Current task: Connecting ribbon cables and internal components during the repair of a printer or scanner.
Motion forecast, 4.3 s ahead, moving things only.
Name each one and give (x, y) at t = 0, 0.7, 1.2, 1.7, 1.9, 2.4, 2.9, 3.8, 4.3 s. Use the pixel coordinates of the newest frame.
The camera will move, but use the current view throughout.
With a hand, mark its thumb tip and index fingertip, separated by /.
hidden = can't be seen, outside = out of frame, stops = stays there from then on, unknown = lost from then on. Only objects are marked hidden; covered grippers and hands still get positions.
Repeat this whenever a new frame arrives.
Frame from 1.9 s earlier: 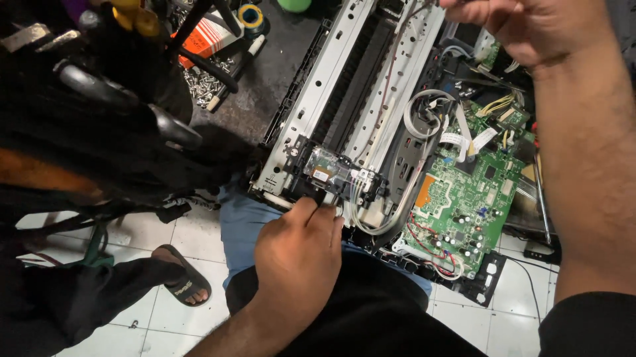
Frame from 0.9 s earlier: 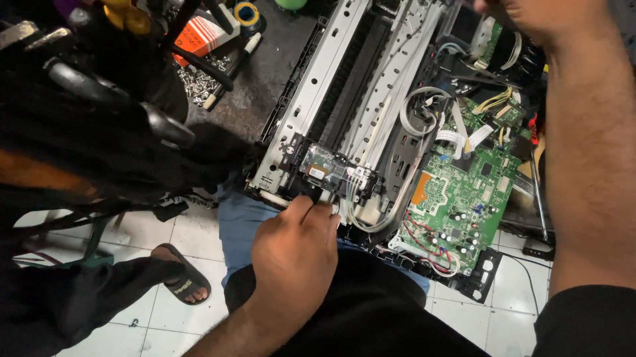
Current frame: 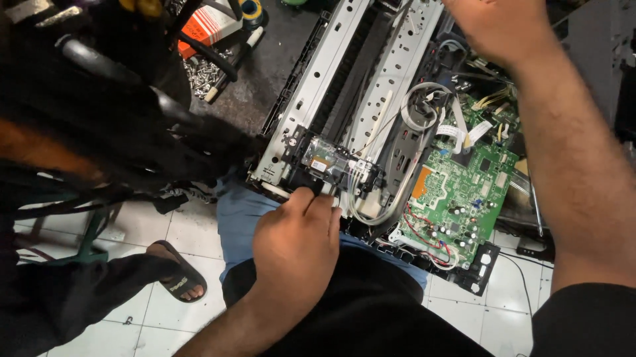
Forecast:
thin black drive belt: (405, 99) (392, 160) stops
left hand: (337, 209)/(326, 212) (331, 182)/(318, 161) (360, 203)/(343, 184) (350, 188)/(343, 186) (355, 196)/(346, 182) (347, 194)/(346, 180) (344, 202)/(346, 181) (344, 198)/(340, 183) (352, 199)/(346, 182)
right hand: outside (402, 107)/(401, 77) (357, 167)/(355, 163) (356, 171)/(359, 166) (357, 169)/(358, 166) (360, 165)/(359, 168) (361, 172)/(360, 164) (365, 161)/(371, 177) (434, 87)/(426, 87)

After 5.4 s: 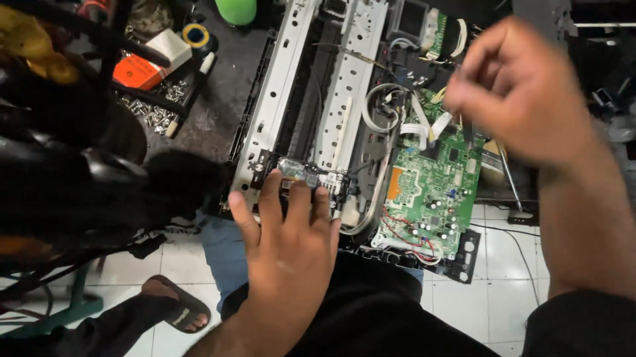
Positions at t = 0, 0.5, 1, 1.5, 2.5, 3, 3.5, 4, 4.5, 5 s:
black print head carriage: (301, 176) (300, 177) (298, 180) (297, 180) (298, 178) (303, 174) (314, 171) (306, 179) (305, 174) (303, 170)
metal tweezers: (465, 121) (349, 181) (350, 177) (352, 183) (348, 159) (440, 191) (439, 192) (346, 125) (373, 151) (366, 172)
small metal retaining clip: hidden (329, 181) (329, 181) (329, 181) (344, 156) (423, 184) (414, 179) (336, 126) stops
left hand: (338, 226)/(320, 199) (322, 208)/(315, 198) (322, 214)/(312, 200) (318, 214)/(313, 199) (310, 205)/(311, 200) (329, 221)/(322, 197) (337, 204)/(336, 187) (288, 200)/(288, 184) (311, 188)/(301, 159) (327, 194)/(311, 180)
right hand: (448, 87)/(466, 77) (352, 184)/(330, 165) (342, 189)/(321, 180) (339, 193)/(322, 176) (350, 178)/(350, 150) (440, 201)/(417, 183) (442, 200)/(411, 174) (357, 133)/(328, 114) (380, 161)/(349, 148) (375, 184)/(367, 172)

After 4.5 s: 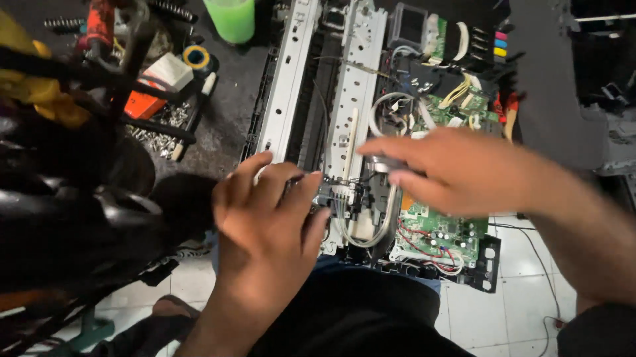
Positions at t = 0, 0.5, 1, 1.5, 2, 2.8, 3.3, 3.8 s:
metal tweezers: (386, 164) (379, 184) (365, 182) (370, 177) (369, 171) (354, 180) hidden hidden
ink tube bundle with white connector: (370, 242) (370, 242) (370, 242) (370, 242) (370, 242) (371, 243) (376, 244) (356, 233)
left hand: (325, 206)/(315, 178) (341, 210)/(324, 197) (339, 212)/(324, 204) (298, 194)/(331, 192) (311, 194)/(324, 179) (333, 205)/(308, 169) (310, 200)/(291, 168) (283, 204)/(263, 183)
right hand: (394, 174)/(361, 162) (389, 196)/(380, 184) (380, 182)/(364, 180) (372, 182)/(363, 186) (372, 174)/(363, 180) (344, 194)/(353, 193) (386, 218)/(389, 221) (370, 257)/(369, 256)

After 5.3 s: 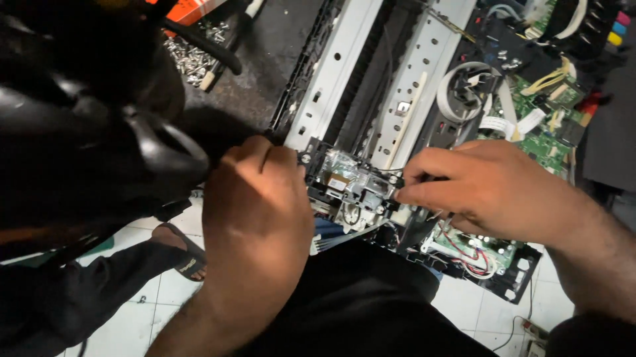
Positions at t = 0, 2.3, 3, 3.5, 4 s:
black print head carriage: (350, 180) (359, 174) (357, 173) (355, 184) (370, 183)
thin black drive belt: hidden (436, 125) (438, 150) stops
left hand: (273, 172)/(291, 189) (379, 219)/(377, 239) (364, 210)/(357, 213) (357, 225)/(350, 231) (371, 241)/(366, 250)
right hand: (444, 190)/(401, 195) (613, 44)/(592, 41) (436, 172)/(407, 183) (428, 183)/(434, 214) (423, 208)/(436, 212)

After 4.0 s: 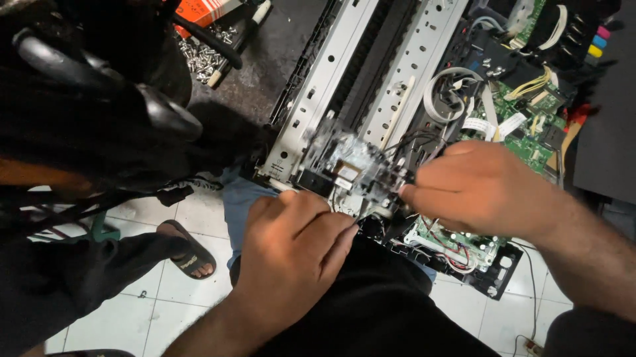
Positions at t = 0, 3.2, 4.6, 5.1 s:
black print head carriage: (356, 169) hidden hidden (547, 60)
right hand: (405, 195)/(418, 201) (506, 65)/(500, 64) (515, 47)/(540, 46) outside

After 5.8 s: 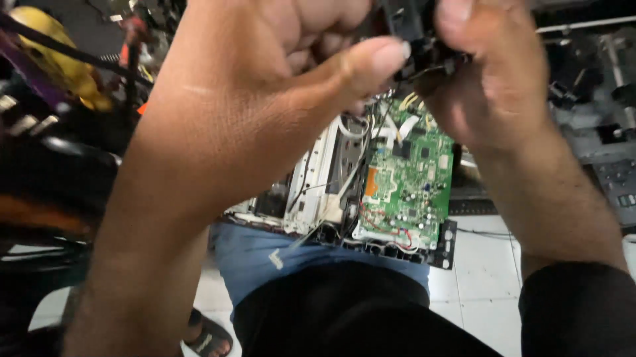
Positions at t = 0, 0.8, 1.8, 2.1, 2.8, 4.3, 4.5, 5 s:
black print head carriage: (422, 35) (404, 3) outside (427, 5) (403, 5) (351, 61) (344, 59) (345, 66)
thin black drive belt: hidden (319, 8) (333, 34) (346, 19) (360, 65) hidden hidden hidden
left hand: (357, 57)/(345, 91) (346, 12)/(352, 18) (327, 32)/(331, 30) outside (389, 79)/(364, 68) (357, 113)/(335, 127) (338, 103)/(344, 114) (344, 113)/(329, 124)
right hand: (443, 17)/(422, 10) (379, 69)/(372, 37) (406, 54)/(402, 33) (399, 70)/(393, 43) (406, 78)/(411, 77) (376, 98)/(402, 105) (364, 111)/(387, 103) (366, 101)/(377, 101)

